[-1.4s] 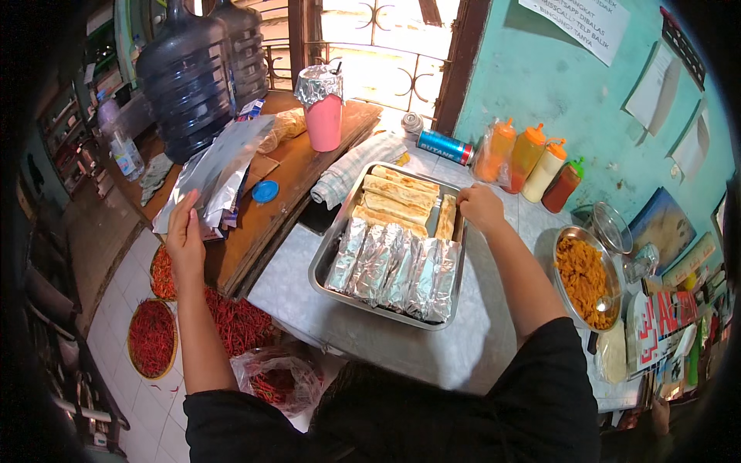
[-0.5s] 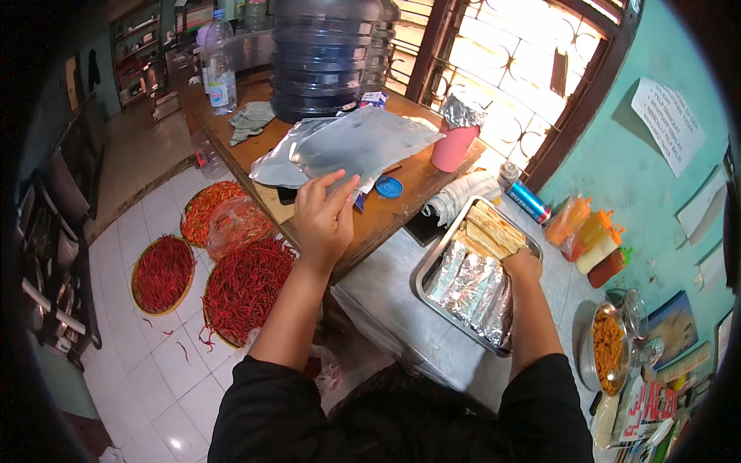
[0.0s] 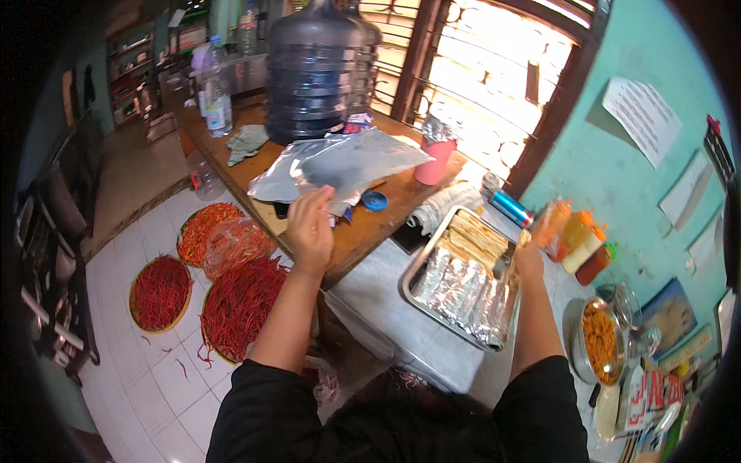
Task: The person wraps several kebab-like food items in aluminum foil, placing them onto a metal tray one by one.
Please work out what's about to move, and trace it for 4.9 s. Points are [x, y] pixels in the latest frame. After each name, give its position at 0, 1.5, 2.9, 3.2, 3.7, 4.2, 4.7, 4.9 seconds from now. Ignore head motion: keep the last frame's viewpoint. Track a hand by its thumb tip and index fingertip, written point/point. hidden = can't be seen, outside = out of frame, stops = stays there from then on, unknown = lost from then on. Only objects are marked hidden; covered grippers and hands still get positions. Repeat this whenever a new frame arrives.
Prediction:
aluminum foil sheet: [361, 162] [533, 379] [533, 377] [533, 377] [520, 366] [526, 374] stops
toasted kebab roll: [518, 257] [520, 391] hidden hidden hidden hidden hidden hidden
left hand: [325, 206]/[331, 191] [482, 434]/[514, 420] [526, 371]/[525, 356] [524, 364]/[533, 353] [536, 406]/[539, 391] [534, 418]/[552, 402] [530, 425]/[546, 404] [528, 425]/[542, 404]
right hand: [519, 250]/[529, 245] [524, 411]/[532, 392] [538, 394]/[538, 394] [540, 389]/[541, 383] [544, 395]/[543, 397] [545, 411]/[547, 411] [556, 426]/[559, 420] [556, 411]/[557, 407]

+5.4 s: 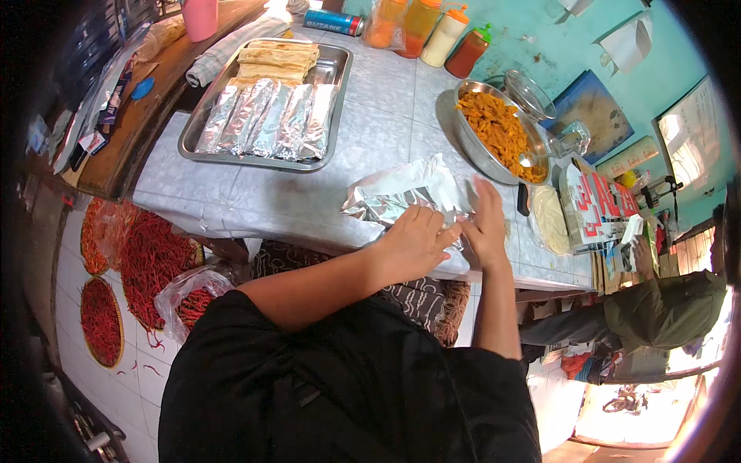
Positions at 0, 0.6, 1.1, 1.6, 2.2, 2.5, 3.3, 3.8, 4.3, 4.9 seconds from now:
aluminum foil sheet: [405, 192] [397, 190] [345, 209] [345, 207] [349, 206] [353, 200] [351, 186] [350, 207] [351, 204] [323, 264]
left hand: [444, 258]/[450, 226] [429, 241]/[442, 212] [296, 240]/[317, 244] [296, 229]/[287, 226] [328, 252]/[325, 227] [339, 257]/[342, 235] [333, 205]/[326, 196] [342, 198]/[335, 197] [344, 224]/[347, 196] [292, 247]/[316, 262]
right hand: [461, 216]/[466, 189] [439, 240]/[442, 216] [380, 252]/[385, 227] [368, 255]/[372, 233] [368, 255]/[372, 230] [372, 230]/[383, 228] [354, 206]/[369, 204] [358, 193]/[370, 194] [359, 192]/[367, 196] [340, 236]/[352, 233]

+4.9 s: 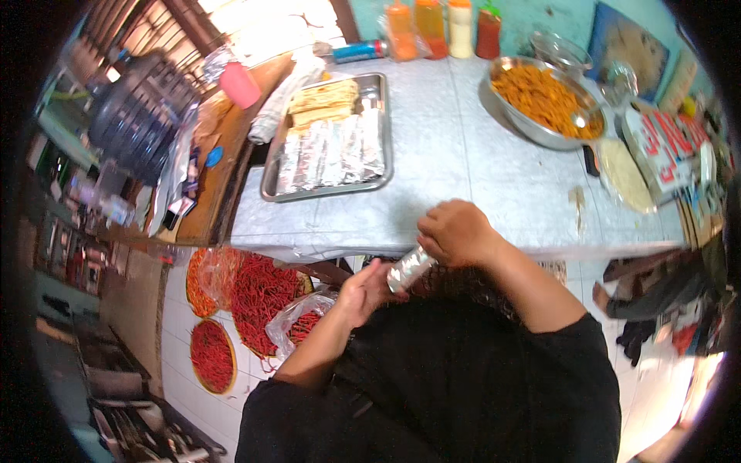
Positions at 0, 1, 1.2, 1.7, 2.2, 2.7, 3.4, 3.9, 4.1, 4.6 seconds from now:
aluminum foil sheet: [411, 267] [298, 159] [287, 162] stops
aluminum foil sheet: [171, 168] [171, 168] [167, 200] [200, 165] [196, 158] [210, 151] [244, 148] [491, 214] [486, 219] [484, 191]
toasted kebab roll: [323, 89] [323, 89] [323, 89] [323, 89] [317, 100] [336, 93] [434, 76] [583, 183] [476, 197] [486, 212]
left hand: [380, 257]/[406, 268] [296, 153]/[285, 155] [180, 167]/[170, 153] [185, 200]/[183, 186] [200, 196]/[197, 182] [198, 207]/[192, 176] [259, 202]/[265, 183] [467, 274]/[490, 258] [464, 267]/[491, 254] [460, 262]/[475, 251]
right hand: [420, 239]/[431, 235] [486, 217]/[483, 212] [487, 203]/[487, 203] [377, 112]/[381, 109] [329, 106]/[327, 95] [342, 95]/[349, 90] [451, 67]/[429, 66] [583, 183]/[580, 149] [498, 205]/[491, 171] [520, 224]/[511, 202]

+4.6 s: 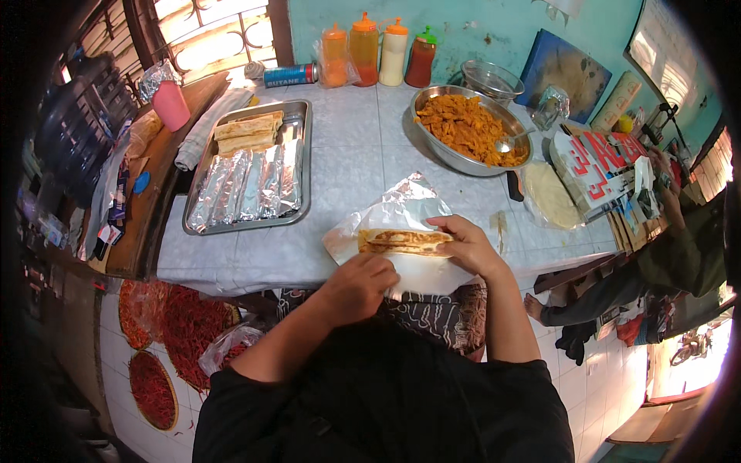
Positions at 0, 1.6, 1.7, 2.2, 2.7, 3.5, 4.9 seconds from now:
aluminum foil sheet: [403, 220] [416, 212] [412, 215] [397, 217] [390, 230] [386, 235] [350, 252]
left hand: [380, 292]/[394, 281] [386, 225]/[383, 211] [376, 220]/[375, 203] [414, 250]/[404, 240] [425, 268]/[436, 238] [432, 285]/[439, 245] [308, 282]/[332, 287]
right hand: [440, 251]/[430, 230] [407, 254]/[408, 238] [400, 253]/[405, 240] [430, 246]/[427, 245] [456, 252]/[455, 241] [447, 242]/[444, 234] [379, 285]/[385, 261]

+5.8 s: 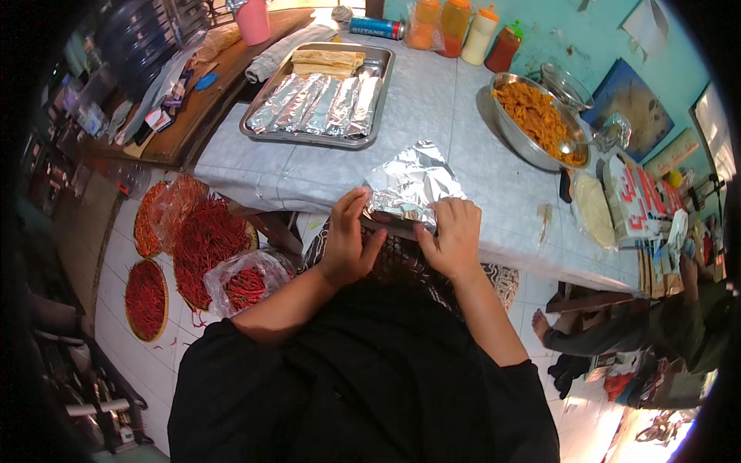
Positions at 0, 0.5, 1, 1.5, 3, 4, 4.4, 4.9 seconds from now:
aluminum foil sheet: [412, 185] [418, 181] [416, 171] [411, 181] [438, 195] [437, 188] [430, 193] [391, 253]
left hand: [379, 230]/[366, 195] [391, 227]/[400, 203] [398, 191]/[399, 174] [402, 187]/[395, 189] [421, 225]/[428, 188] [431, 199]/[425, 185] [420, 214]/[415, 185] [399, 238]/[418, 238]
right hand: [419, 227]/[433, 209] [428, 209]/[441, 206] [433, 172]/[440, 183] [412, 189]/[425, 191] [471, 203]/[476, 202] [445, 175]/[454, 184] [436, 185]/[441, 183] [413, 223]/[418, 219]

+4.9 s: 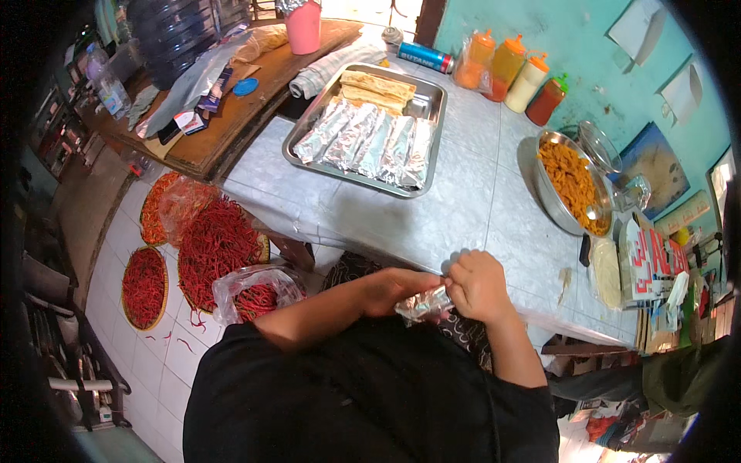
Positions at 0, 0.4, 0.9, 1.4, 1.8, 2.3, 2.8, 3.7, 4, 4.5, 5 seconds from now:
aluminum foil sheet: [424, 303] [439, 153] [369, 139] stops
aluminum foil sheet: [191, 83] [191, 83] [191, 83] [200, 83] [196, 82] [207, 74] [460, 180] [477, 257] [470, 256] [497, 224] [490, 229]
toasted kebab roll: [377, 84] [377, 84] [377, 84] [377, 84] [362, 85] [362, 82] [582, 166] [496, 242] [479, 239] hidden hidden
left hand: [435, 292]/[449, 290] [431, 196]/[433, 148] [306, 86]/[304, 64] [194, 112]/[195, 98] [192, 111]/[193, 105] [182, 109]/[183, 98] [429, 287]/[439, 285] [446, 305]/[470, 294] [445, 297]/[470, 287] [481, 243]/[481, 234] [470, 222]/[465, 208]
right hand: [449, 278]/[454, 275] [520, 266]/[523, 260] [503, 274]/[505, 275] [448, 125]/[453, 123] [371, 98]/[374, 85] [369, 94]/[375, 80] [589, 165]/[581, 141] [537, 264]/[538, 245] [505, 261]/[502, 240] [519, 251]/[506, 249] [502, 252]/[503, 241]

